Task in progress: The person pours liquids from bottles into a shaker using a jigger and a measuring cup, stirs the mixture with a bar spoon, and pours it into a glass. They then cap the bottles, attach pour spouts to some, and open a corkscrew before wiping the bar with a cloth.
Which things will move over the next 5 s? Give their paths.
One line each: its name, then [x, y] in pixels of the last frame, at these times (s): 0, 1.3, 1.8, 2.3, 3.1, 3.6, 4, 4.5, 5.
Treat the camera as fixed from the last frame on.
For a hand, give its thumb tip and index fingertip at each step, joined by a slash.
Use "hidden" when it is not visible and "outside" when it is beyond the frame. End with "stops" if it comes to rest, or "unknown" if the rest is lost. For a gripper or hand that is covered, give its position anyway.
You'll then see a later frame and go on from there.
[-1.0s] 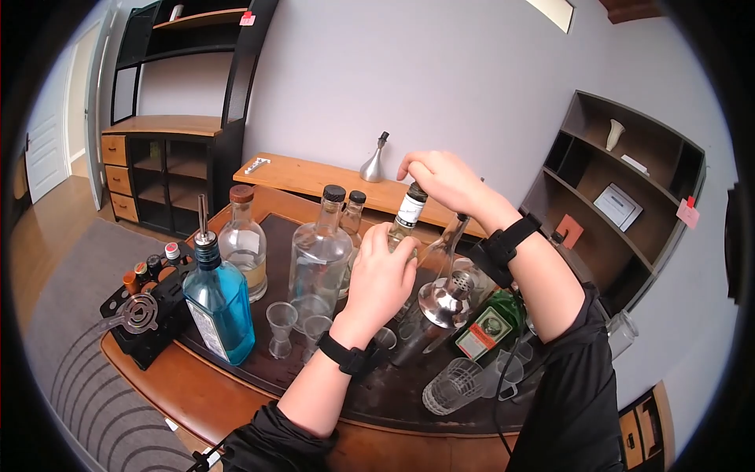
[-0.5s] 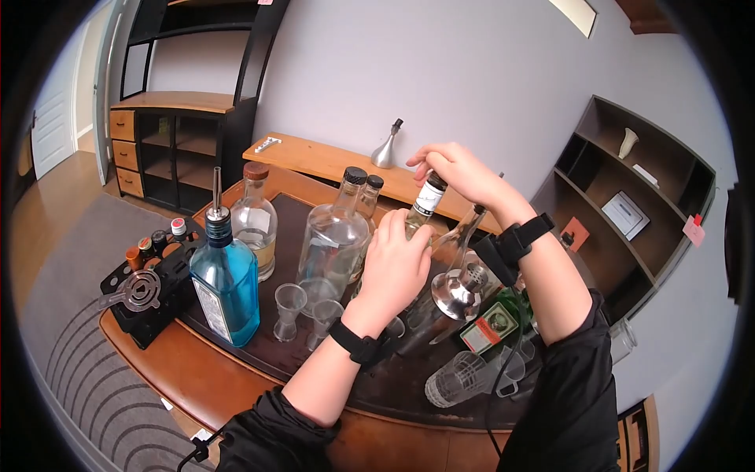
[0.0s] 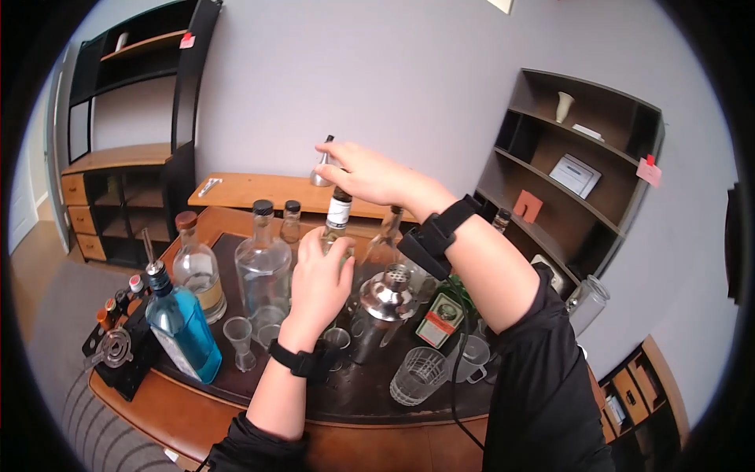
clear glass bottle with brown label and black cap: hidden [483, 252] [480, 249] [476, 249] [478, 253] [480, 254] [478, 254] [535, 209] [544, 385]
right hand: [332, 159]/[329, 148] [495, 213]/[506, 217] [496, 208]/[503, 207] [489, 212]/[503, 211] [489, 222]/[503, 220] [490, 221]/[504, 225] [483, 228]/[493, 237] [564, 156]/[568, 159] [570, 332]/[571, 321]

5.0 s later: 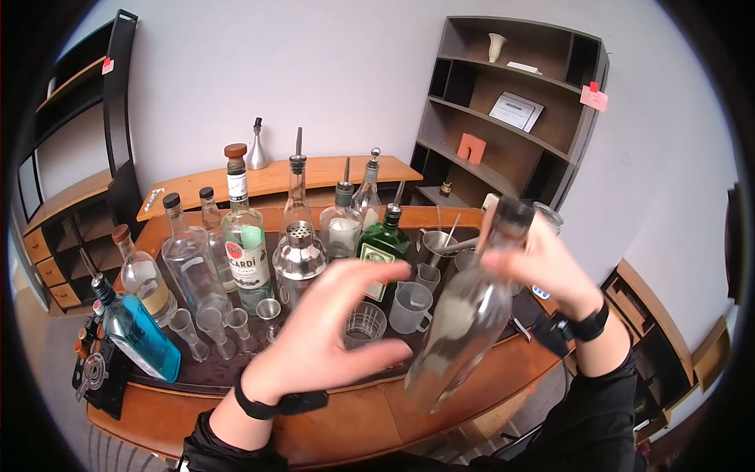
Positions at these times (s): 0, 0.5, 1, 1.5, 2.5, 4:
clear glass bottle with brown label and black cap: [465, 324] [430, 358] [433, 356] [425, 340] [426, 353] [448, 156]
left hand: [386, 345]/[397, 266] [446, 389]/[433, 334] [449, 388]/[438, 334] [444, 380]/[429, 336] [443, 383]/[436, 328] [194, 336]/[272, 237]
right hand: [482, 258]/[485, 246] [445, 331]/[436, 289] [453, 316]/[418, 305] [441, 300]/[431, 284] [451, 307]/[449, 292] [457, 89]/[469, 90]

